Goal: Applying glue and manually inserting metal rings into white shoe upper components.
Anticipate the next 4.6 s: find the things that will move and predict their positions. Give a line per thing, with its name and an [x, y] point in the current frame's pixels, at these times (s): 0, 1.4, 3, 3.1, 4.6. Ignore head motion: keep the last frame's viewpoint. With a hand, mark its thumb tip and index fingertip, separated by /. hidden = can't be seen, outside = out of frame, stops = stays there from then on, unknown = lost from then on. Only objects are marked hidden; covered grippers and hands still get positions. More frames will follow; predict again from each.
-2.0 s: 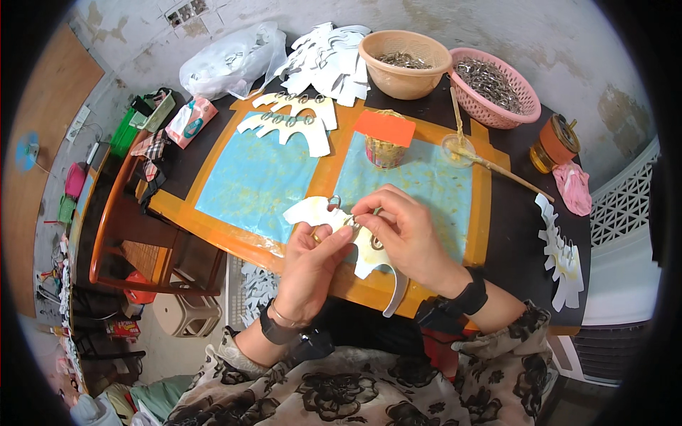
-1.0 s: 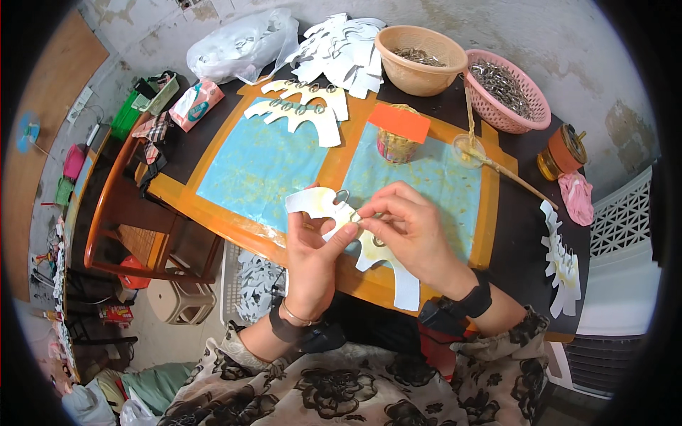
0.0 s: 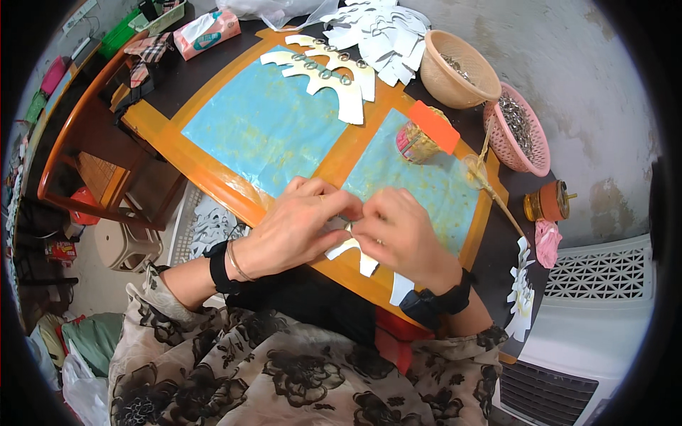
left hand: [344, 241]/[357, 212] [338, 245]/[340, 239] [324, 268]/[341, 247] [325, 268]/[341, 247] [322, 278]/[335, 261]
right hand: [361, 239]/[367, 234] [362, 254]/[361, 248] [374, 256]/[366, 246] [374, 257]/[365, 246] [374, 268]/[366, 255]

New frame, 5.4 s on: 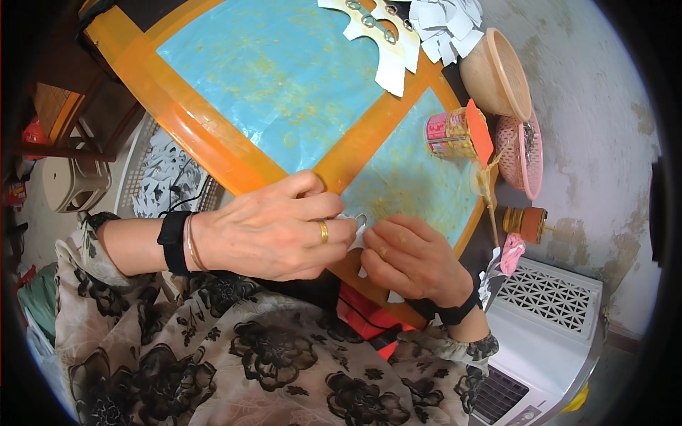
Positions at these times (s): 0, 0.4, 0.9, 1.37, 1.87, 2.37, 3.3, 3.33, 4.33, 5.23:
white shoe upper piece with metal rings: [358, 241] [353, 242] [346, 234] [344, 232] [339, 234] [337, 235] [333, 237] stops
left hand: [314, 259]/[332, 244] [319, 254]/[337, 239] [311, 245]/[342, 231] [312, 247]/[343, 222] [333, 214]/[347, 213] [301, 229]/[327, 224] [316, 217]/[335, 214] [318, 219]/[336, 215] [288, 228]/[321, 222] [289, 231]/[318, 226]
right hand: [374, 259]/[371, 254] [376, 261]/[365, 234] [366, 255]/[364, 236] [368, 253]/[363, 238] [368, 250]/[361, 238] [366, 250]/[359, 239] [368, 251]/[351, 233] stops

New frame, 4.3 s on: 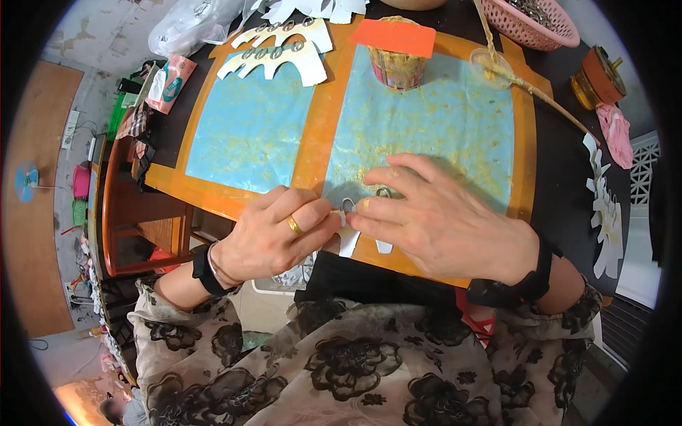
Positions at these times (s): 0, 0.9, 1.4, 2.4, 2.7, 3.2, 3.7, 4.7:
white shoe upper piece with metal rings: [350, 234] [351, 231] [354, 222] [355, 220] [355, 219] [354, 220] [362, 220] [357, 229]
left hand: [317, 238]/[332, 221] [322, 240]/[334, 225] [319, 245]/[331, 233] [326, 232]/[339, 216] [326, 231]/[337, 215] [323, 234]/[336, 222] [331, 235]/[352, 217] [344, 224]/[346, 213]
right hand: [389, 233]/[366, 221] [393, 230]/[366, 218] [385, 222]/[375, 212] [384, 214]/[370, 208] [384, 213]/[370, 207] [384, 213]/[372, 207] [383, 215]/[375, 207] [367, 220]/[372, 215]

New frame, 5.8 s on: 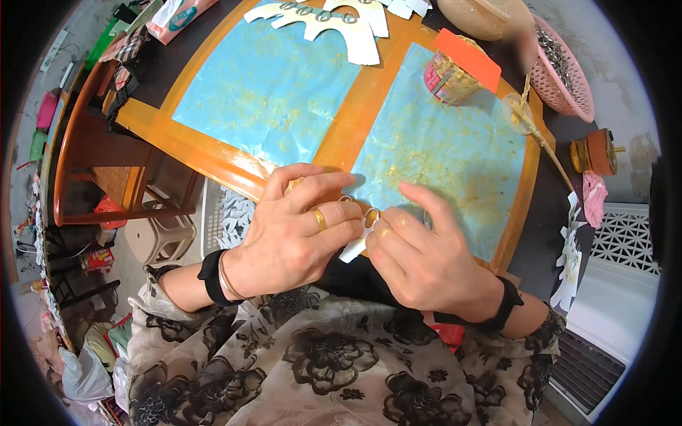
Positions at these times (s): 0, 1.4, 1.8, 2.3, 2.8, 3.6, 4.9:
white shoe upper piece with metal rings: [363, 237] [372, 247] [370, 249] [384, 236] [382, 247] [419, 176] [407, 184]
left hand: [339, 235]/[354, 228] [346, 251]/[348, 254] [355, 260]/[352, 258] [349, 244]/[356, 241] [355, 222]/[371, 235] [413, 176]/[401, 170] [403, 152]/[407, 158]
right hand: [385, 251]/[384, 242] [395, 268]/[401, 261] [393, 270]/[398, 260] [414, 226]/[409, 205] [386, 242]/[384, 230] [429, 171]/[420, 172] [399, 195]/[402, 196]

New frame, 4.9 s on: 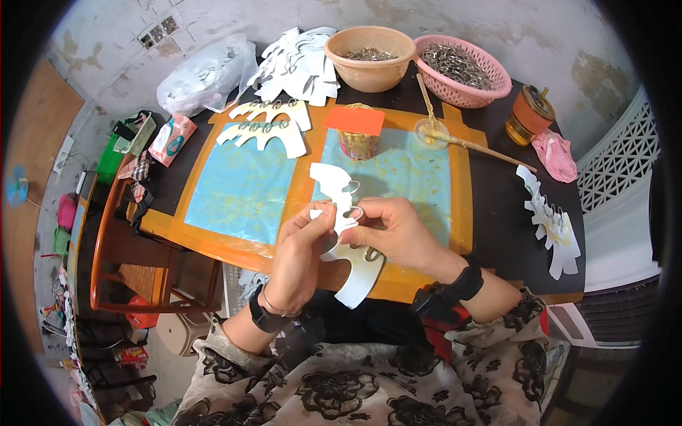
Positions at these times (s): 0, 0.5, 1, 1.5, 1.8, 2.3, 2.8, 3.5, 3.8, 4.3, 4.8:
white shoe upper piece with metal rings: [343, 229] [333, 229] [336, 235] [331, 230] [340, 222] [333, 217] [332, 216] [355, 250] [360, 251] [369, 260] [371, 257]
left hand: [329, 208]/[337, 211] [316, 201]/[322, 206] [320, 219]/[319, 211] [307, 211]/[306, 192] [324, 231]/[325, 214] [333, 230]/[323, 210] [336, 227]/[316, 197] [317, 255]/[303, 225] [366, 262]/[361, 228] [365, 259]/[364, 245] [363, 256]/[361, 252]
right hand: [339, 238]/[346, 239] [346, 226]/[342, 226] [346, 230]/[344, 228] [347, 235]/[339, 220] [354, 222]/[346, 208] [348, 224]/[343, 206] [351, 217]/[350, 210] [372, 245]/[374, 238] [373, 247]/[374, 241] [386, 253]/[370, 244] [373, 245]/[368, 239]

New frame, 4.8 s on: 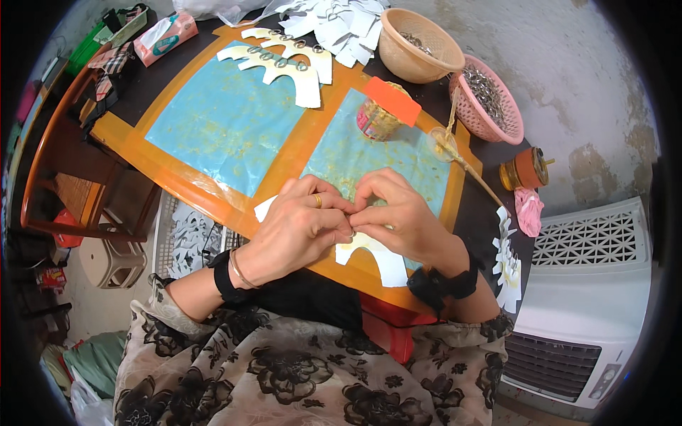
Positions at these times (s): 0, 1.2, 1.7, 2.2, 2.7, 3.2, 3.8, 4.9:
white shoe upper piece with metal rings: [353, 241] [351, 241] [352, 243] [352, 243] [351, 246] [348, 244] [337, 241] [333, 234]
left hand: [344, 237]/[344, 233] [342, 236]/[345, 229] [348, 236]/[346, 228] [345, 237]/[347, 227] [338, 239]/[345, 234] [340, 240]/[340, 235] [338, 232]/[341, 227] [333, 224]/[349, 220]
right hand: [358, 229]/[357, 223] [364, 235]/[368, 228] [371, 242]/[360, 229] [371, 241]/[361, 234] [372, 246]/[365, 242] [375, 248]/[359, 234] [373, 252]/[357, 239] [370, 257]/[354, 239]

